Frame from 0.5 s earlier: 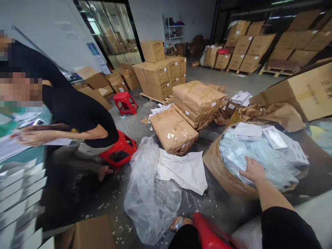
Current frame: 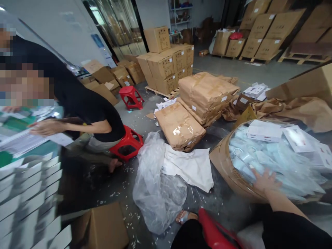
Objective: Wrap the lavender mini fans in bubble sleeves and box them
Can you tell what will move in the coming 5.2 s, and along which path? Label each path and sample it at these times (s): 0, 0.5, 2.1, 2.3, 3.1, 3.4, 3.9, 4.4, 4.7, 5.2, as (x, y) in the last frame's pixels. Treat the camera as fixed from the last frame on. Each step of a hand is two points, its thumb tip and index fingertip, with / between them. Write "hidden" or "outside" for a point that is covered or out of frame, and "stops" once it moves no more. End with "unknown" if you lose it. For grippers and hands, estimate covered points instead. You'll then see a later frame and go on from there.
right hand: (255, 180)/(255, 170) outside unknown

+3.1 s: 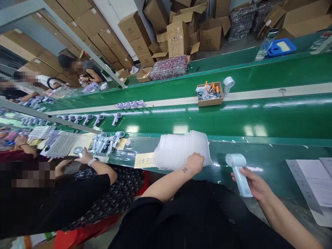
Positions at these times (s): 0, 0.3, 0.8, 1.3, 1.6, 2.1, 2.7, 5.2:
light blue mini fan: (239, 173) (230, 175) (225, 178) (228, 179) (231, 181) (243, 189) (237, 159) (223, 163)
bubble sleeve: (200, 147) (209, 150) (211, 149) (213, 158) (230, 178) (243, 190) (236, 161) (220, 165)
bubble sleeve: hidden hidden hidden (202, 150) (202, 150) (202, 150) (208, 151) (193, 161)
left hand: (202, 165)/(204, 164) (205, 159)/(206, 159) (209, 165)/(211, 167) (221, 169)/(221, 169) (226, 174)/(226, 175) (247, 191)/(249, 192) (205, 166)/(205, 163) unknown
right hand: (238, 170)/(237, 166) (228, 171)/(226, 166) (221, 172)/(222, 167) (226, 171)/(230, 171) (242, 185)/(252, 193) (237, 179)/(231, 173) (233, 161)/(238, 151) unknown

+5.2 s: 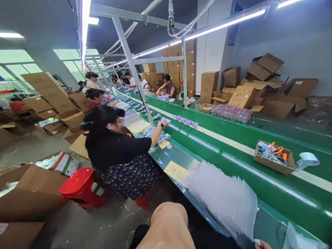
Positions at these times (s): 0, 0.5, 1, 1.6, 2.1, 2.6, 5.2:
stack of bubble sleeves: (222, 196) (222, 196) (220, 193) (216, 187) (213, 183) (211, 181) (218, 189)
bubble sleeve: (248, 211) (248, 211) (244, 200) (237, 193) hidden hidden (236, 204)

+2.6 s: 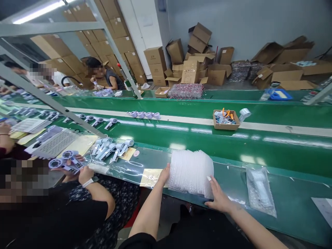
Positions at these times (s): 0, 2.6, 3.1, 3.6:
stack of bubble sleeves: (190, 172) (198, 175) stops
bubble sleeve: hidden (219, 195) (224, 202) (231, 190)

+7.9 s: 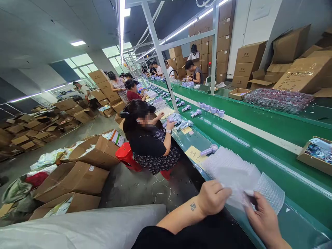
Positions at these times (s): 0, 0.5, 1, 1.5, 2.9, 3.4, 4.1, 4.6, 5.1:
lavender mini fan: (209, 150) (205, 146) (202, 142) (247, 186) outside outside hidden outside hidden
bubble sleeve: (237, 187) (186, 170) (184, 155) (236, 167) outside outside outside outside outside
left hand: (227, 195)/(231, 193) (183, 174)/(185, 175) (180, 159)/(182, 159) (235, 169)/(239, 171) (295, 234)/(299, 238) outside outside outside outside

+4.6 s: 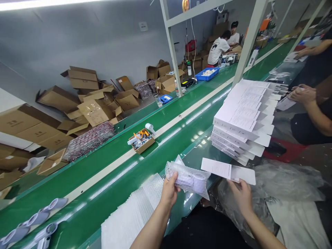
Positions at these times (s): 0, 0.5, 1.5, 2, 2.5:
lavender mini fan: (189, 181) (193, 159) hidden hidden hidden
bubble sleeve: (188, 179) (189, 157) hidden hidden hidden
white fan box: (227, 171) (197, 161) (172, 133) (152, 148) (152, 148)
bubble sleeve: (155, 190) (155, 190) (155, 190) (160, 194) (161, 191)
left hand: (178, 172)/(178, 173) (187, 157)/(183, 156) (184, 178)/(181, 178) (169, 214)/(166, 206) (161, 209)/(162, 207)
right hand: (228, 180)/(233, 179) (200, 172)/(201, 164) (175, 135)/(177, 130) unknown

